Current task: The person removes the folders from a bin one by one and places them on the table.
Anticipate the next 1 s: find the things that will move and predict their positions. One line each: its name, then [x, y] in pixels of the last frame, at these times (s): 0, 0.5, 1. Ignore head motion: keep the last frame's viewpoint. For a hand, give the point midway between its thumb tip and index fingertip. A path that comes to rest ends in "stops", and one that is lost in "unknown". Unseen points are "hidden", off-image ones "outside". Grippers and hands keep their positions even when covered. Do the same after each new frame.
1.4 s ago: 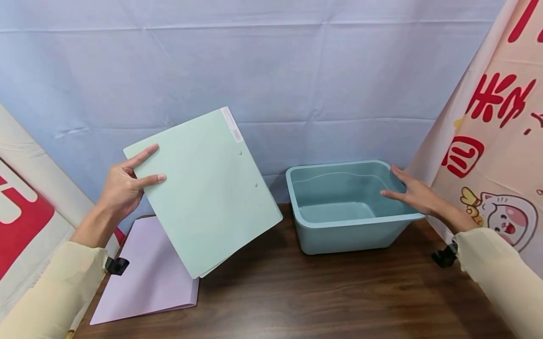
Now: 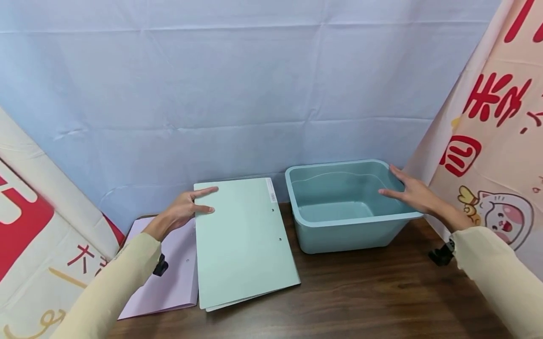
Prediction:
left hand: [222, 201] [231, 204] [233, 210]

